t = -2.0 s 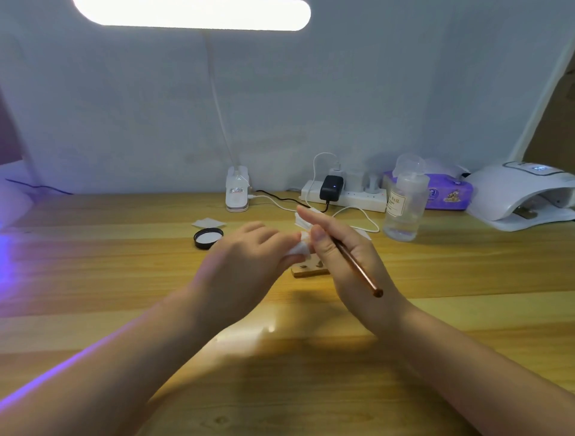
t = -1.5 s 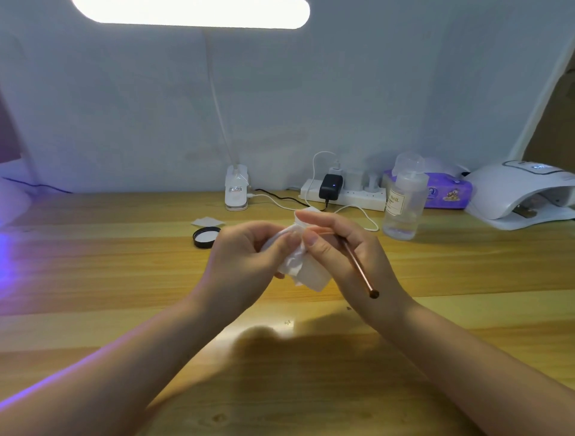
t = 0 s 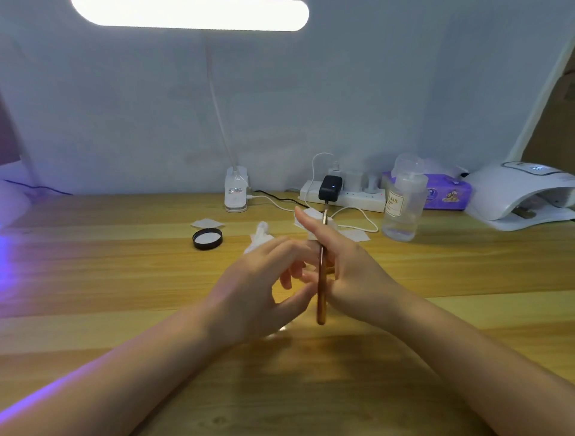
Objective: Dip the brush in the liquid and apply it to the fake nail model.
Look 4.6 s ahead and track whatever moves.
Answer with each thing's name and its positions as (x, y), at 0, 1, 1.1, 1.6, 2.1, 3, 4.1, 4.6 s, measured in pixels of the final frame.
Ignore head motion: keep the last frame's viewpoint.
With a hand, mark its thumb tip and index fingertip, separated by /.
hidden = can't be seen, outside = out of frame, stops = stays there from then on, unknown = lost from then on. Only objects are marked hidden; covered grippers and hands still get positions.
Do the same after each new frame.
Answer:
copper-handled nail brush: (323, 261) (260, 231) (255, 225) (287, 193) (313, 197) (306, 197) (258, 208) (272, 265)
pink fake nail on metal holder: hidden (330, 257) (330, 257) (330, 257) (330, 257) (330, 254) (332, 248) (323, 245)
left hand: (319, 282)/(321, 259) (270, 229)/(275, 224) (264, 220)/(273, 220) (294, 184)/(300, 191) (319, 194)/(317, 206) (309, 192)/(312, 203) (268, 200)/(270, 206) (293, 257)/(291, 250)
right hand: (300, 277)/(291, 205) (324, 242)/(337, 203) (325, 242)/(336, 204) (329, 245)/(342, 212) (338, 248)/(340, 220) (324, 251)/(328, 256) (326, 251)/(326, 253) (321, 249)/(319, 246)

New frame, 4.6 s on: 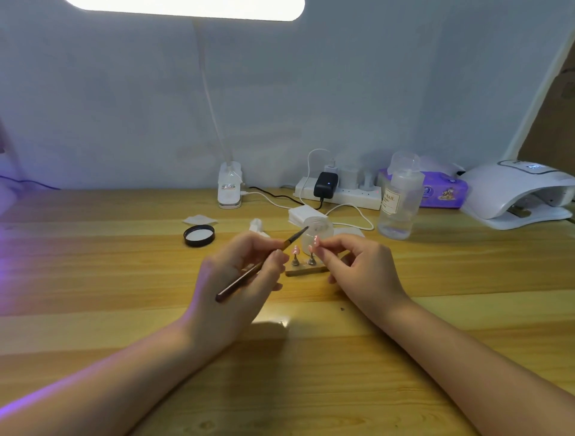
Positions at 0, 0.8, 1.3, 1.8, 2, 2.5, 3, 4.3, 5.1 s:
copper-handled nail brush: (264, 263) (267, 285) (265, 284) (265, 286) (273, 275) (273, 276) (265, 268) (257, 265) (270, 269)
left hand: (286, 255)/(284, 248) (286, 273)/(294, 269) (284, 269)/(295, 271) (280, 272)/(290, 272) (289, 266)/(296, 256) (290, 267)/(297, 256) (281, 256)/(290, 251) (273, 253)/(281, 251) (287, 265)/(298, 250)

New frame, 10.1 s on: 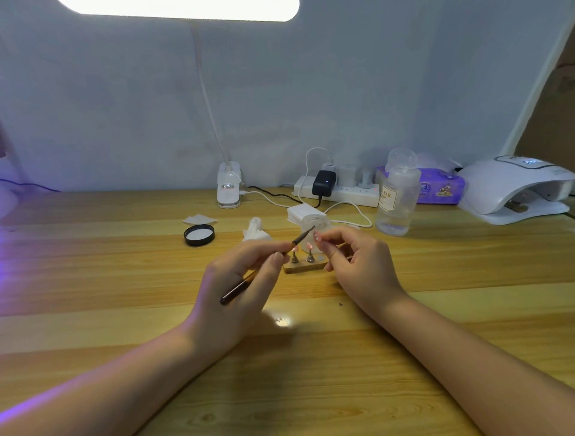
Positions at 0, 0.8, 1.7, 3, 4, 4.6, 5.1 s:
copper-handled nail brush: (269, 264) (269, 267) (271, 266) (267, 262) (270, 269) (266, 276) (265, 267)
left hand: (279, 257)/(292, 243) (280, 259)/(301, 249) (286, 259)/(296, 243) (276, 253)/(291, 240) (282, 259)/(294, 248) (277, 261)/(295, 257) (272, 255)/(290, 248)

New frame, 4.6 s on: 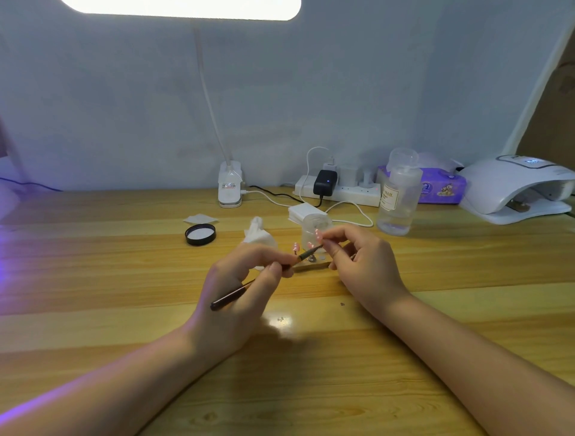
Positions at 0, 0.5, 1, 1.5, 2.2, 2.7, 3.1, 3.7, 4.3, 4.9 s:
copper-handled nail brush: (268, 276) (266, 266) (273, 260) (276, 268) (272, 276) (273, 264) (273, 263) (274, 265) (279, 268) (272, 277)
left hand: (278, 261)/(296, 256) (274, 254)/(292, 248) (285, 256)/(294, 240) (290, 261)/(304, 246) (285, 266)/(302, 258) (290, 260)/(301, 250) (286, 260)/(293, 236) (284, 259)/(296, 240) (291, 263)/(304, 244) (284, 267)/(299, 259)

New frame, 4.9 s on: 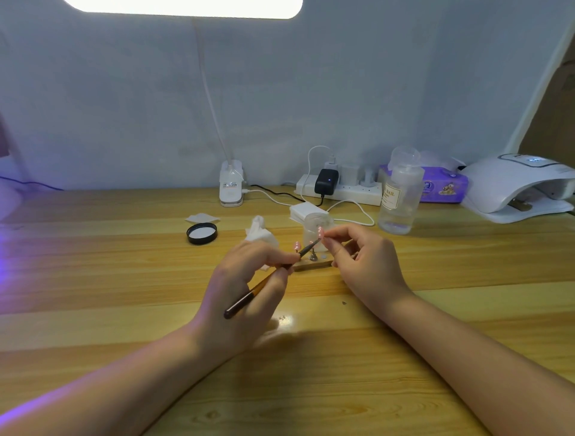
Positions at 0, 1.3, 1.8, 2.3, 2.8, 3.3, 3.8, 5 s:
copper-handled nail brush: (274, 276) (272, 264) (269, 260) (267, 261) (267, 261) (272, 266) (272, 279) (274, 267)
left hand: (286, 266)/(301, 258) (283, 259)/(300, 246) (278, 254)/(293, 241) (279, 253)/(289, 242) (280, 255)/(291, 242) (284, 258)/(298, 245) (285, 268)/(301, 261) (290, 260)/(301, 247)

